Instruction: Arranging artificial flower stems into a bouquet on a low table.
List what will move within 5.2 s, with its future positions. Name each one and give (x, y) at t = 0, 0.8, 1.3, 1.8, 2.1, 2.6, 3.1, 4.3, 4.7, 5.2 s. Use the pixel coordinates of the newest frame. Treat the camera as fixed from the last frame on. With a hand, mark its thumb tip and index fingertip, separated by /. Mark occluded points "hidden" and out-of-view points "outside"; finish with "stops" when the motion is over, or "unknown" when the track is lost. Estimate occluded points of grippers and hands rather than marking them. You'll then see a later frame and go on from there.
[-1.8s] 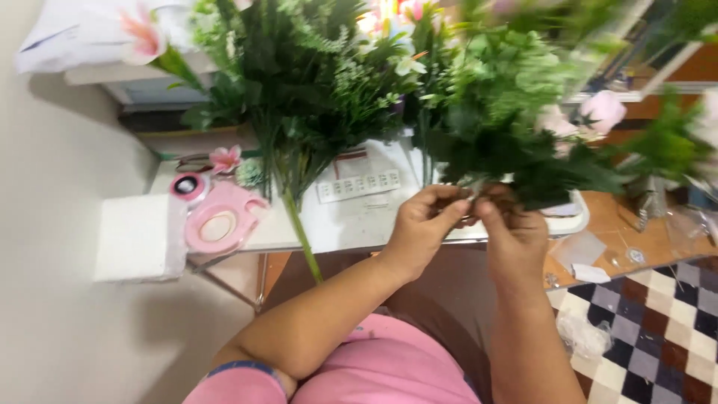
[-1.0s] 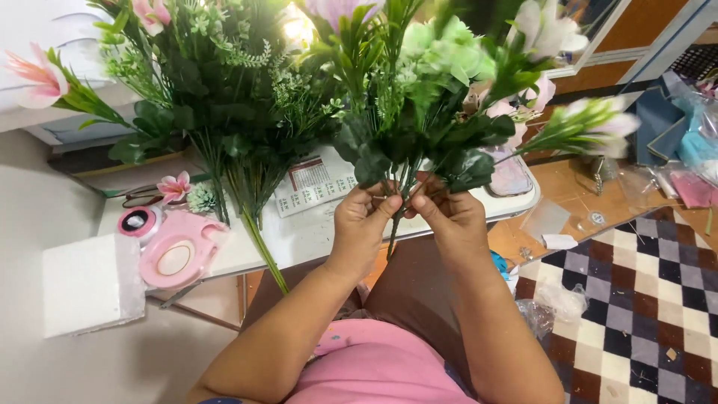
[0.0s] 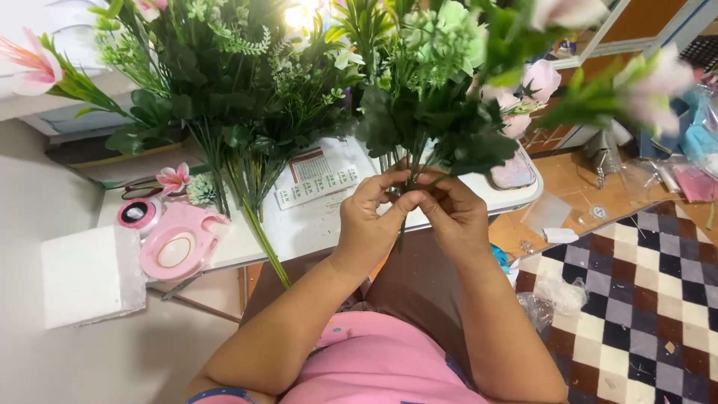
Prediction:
lilac lily bunch: (449, 79) (439, 90) (494, 99) (493, 93) (497, 93) (473, 95) (441, 88) (439, 84) (430, 85) (446, 83)
left hand: (417, 192)/(404, 175) (416, 183)/(413, 186) (428, 191)/(425, 181) (423, 185)/(424, 179) (427, 197)/(429, 181) (424, 188)/(422, 187) (418, 183)/(414, 182) (422, 192)/(414, 182) (408, 181)/(399, 171) (419, 187)/(399, 168)
right hand: (417, 194)/(420, 178) (428, 192)/(433, 180) (437, 180)/(438, 175) (437, 178)/(440, 177) (437, 180)/(442, 179) (447, 182)/(452, 181) (450, 182)/(452, 182) (429, 174)/(434, 166) (427, 176)/(430, 174) (425, 173)/(429, 179)

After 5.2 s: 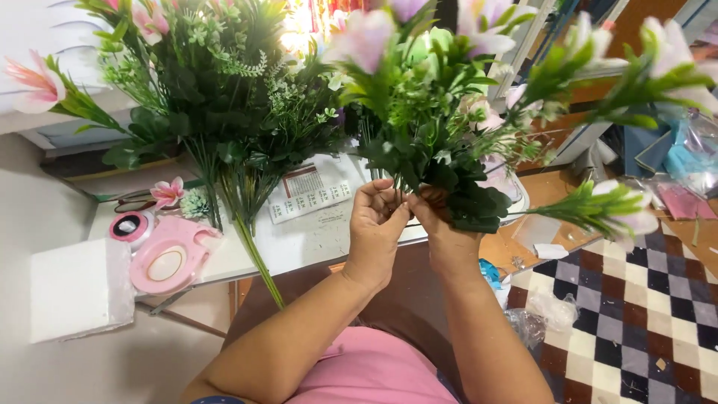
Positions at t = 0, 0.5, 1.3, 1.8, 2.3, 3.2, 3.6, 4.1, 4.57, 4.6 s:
lilac lily bunch: (432, 107) (419, 120) (409, 118) (397, 76) (320, 84) (404, 136) (406, 127) (392, 121) (378, 87) (378, 87)
pink lily bunch: (166, 95) (166, 95) (166, 95) (166, 95) (236, 102) (332, 156) (326, 159) (317, 155) (271, 96) (264, 94)
left hand: (407, 205)/(389, 186) (405, 205)/(384, 193) (402, 197)/(396, 193) (372, 180)/(371, 169) (302, 166)/(292, 154) (343, 181)/(331, 182) (344, 236)/(320, 241) (281, 214)/(277, 169) (264, 181)/(242, 145) (266, 181)/(244, 145)
right hand: (412, 191)/(417, 197) (415, 204)/(426, 209) (423, 200)/(425, 199) (401, 206)/(405, 179) (420, 179)/(431, 178) (410, 198)/(423, 199) (394, 176)/(414, 168) (389, 156)/(409, 140) (403, 87)/(421, 77) (403, 84)/(422, 71)

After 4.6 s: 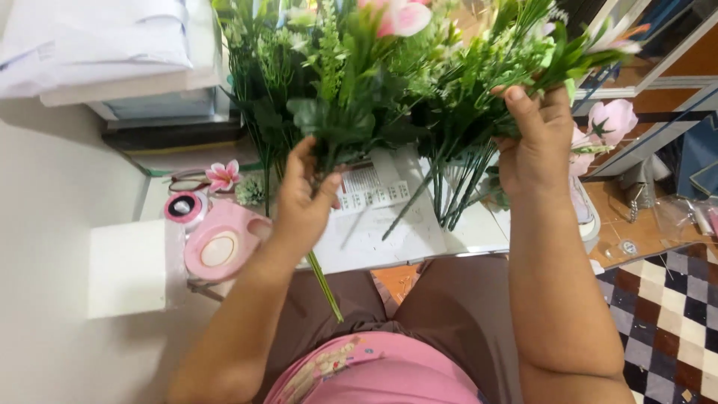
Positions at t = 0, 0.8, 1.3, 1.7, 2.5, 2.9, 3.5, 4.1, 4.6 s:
lilac lily bunch: (471, 88) (454, 32) (398, 68) (404, 79) (413, 93) stops
pink lily bunch: (346, 84) (304, 70) (330, 87) (341, 93) (352, 93) stops
pale pink rose bunch: (574, 148) (574, 148) (574, 148) (574, 148) (574, 148) (553, 150) (563, 137) (590, 121) (675, 122)
left hand: (336, 179)/(315, 138) (330, 156)/(323, 142) (360, 165)/(332, 140) (378, 190)/(339, 141) (398, 188)/(349, 137) (444, 248)/(460, 188) (465, 251)/(486, 214) (458, 240)/(488, 198) (496, 216)/(502, 199)
right hand: (511, 90)/(530, 75) (459, 46)/(467, 8) (374, 93)/(373, 62) (381, 109)/(409, 71) (521, 190)/(525, 204) (498, 182)/(513, 192) (496, 178)/(519, 165) (543, 171)/(571, 156) (601, 194)/(647, 184)

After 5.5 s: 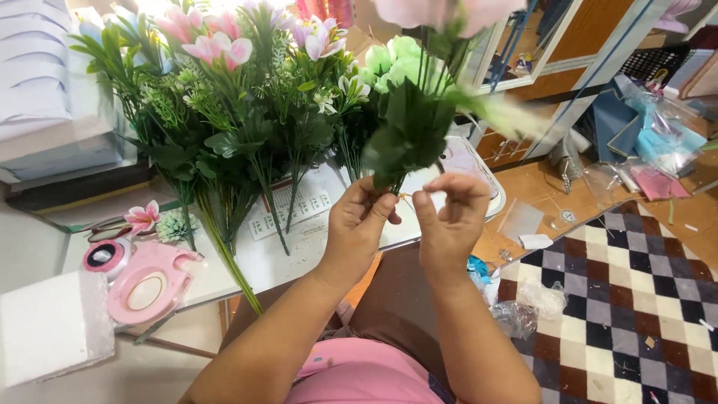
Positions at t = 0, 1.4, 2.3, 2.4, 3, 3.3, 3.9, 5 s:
pale pink rose bunch: (421, 95) (421, 106) (445, 110) (446, 115) (422, 102) (446, 124) (449, 118) (441, 118)
left hand: (392, 196)/(393, 187) (374, 194)/(376, 188) (386, 198)/(384, 190) (380, 195)/(382, 191) (375, 191)/(382, 190) (388, 192)/(392, 192) (389, 196)/(386, 194) (382, 200)/(390, 201)
right hand: (419, 193)/(454, 182) (388, 199)/(391, 193) (391, 189)/(394, 195) (389, 187)/(392, 194) (394, 185)/(395, 180) (398, 176)/(398, 183) (388, 186)/(395, 182) (397, 173)/(393, 176)

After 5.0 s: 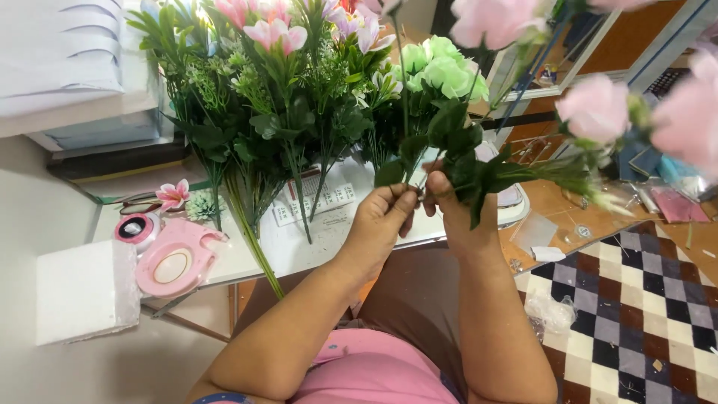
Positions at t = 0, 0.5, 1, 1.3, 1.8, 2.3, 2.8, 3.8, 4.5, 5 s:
pale pink rose bunch: (477, 118) (466, 118) (455, 101) (459, 98) (424, 93) (440, 99) (408, 68) (183, 79) (193, 83) (193, 83)
light green rose bunch: (438, 101) (438, 101) (438, 101) (438, 101) (438, 101) (438, 101) (438, 101) (438, 101) (430, 103) (476, 67)
left hand: (410, 195)/(417, 197) (397, 183)/(405, 187) (397, 186)/(406, 189) (408, 190)/(411, 186) (401, 191)/(404, 186) (403, 192)/(403, 186) (377, 170)/(369, 161) (209, 123)/(197, 107) (319, 163)/(326, 151) (393, 175)/(402, 161)
right hand: (431, 168)/(424, 172) (416, 192)/(420, 178) (421, 182)/(424, 181) (428, 180)/(431, 177) (423, 179)/(427, 179) (419, 182)/(424, 172) (419, 184)/(422, 166) (410, 182)/(412, 178) (416, 175)/(418, 176) (431, 187)/(418, 187)

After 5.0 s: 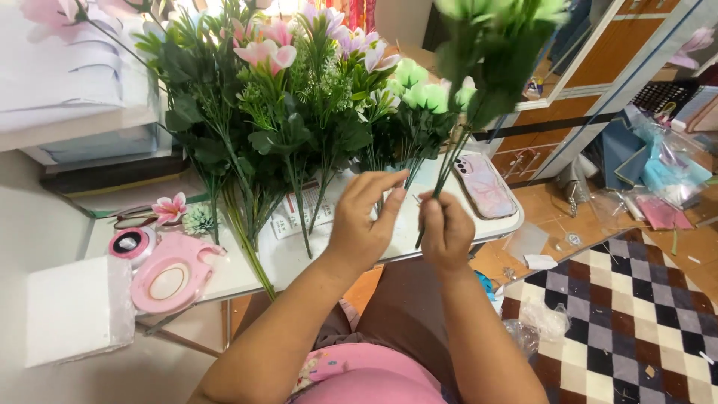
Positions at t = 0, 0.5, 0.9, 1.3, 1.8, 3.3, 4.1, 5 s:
light green rose bunch: (480, 84) (474, 106) (414, 97) (484, 119) (512, 125) (537, 149) (514, 152) (446, 113)
left hand: (399, 189)/(408, 174) (436, 202)/(432, 199) (398, 192)/(401, 192) (422, 209)/(423, 208) (425, 215)/(420, 203) (421, 200)/(425, 197) (414, 207)/(413, 194) (400, 196)/(398, 191)
right hand: (434, 200)/(421, 199) (451, 200)/(450, 192) (457, 206)/(452, 204) (441, 203)/(448, 201) (445, 202)/(450, 201) (445, 192)/(438, 192) (439, 192)/(433, 195) (415, 212)/(427, 194)

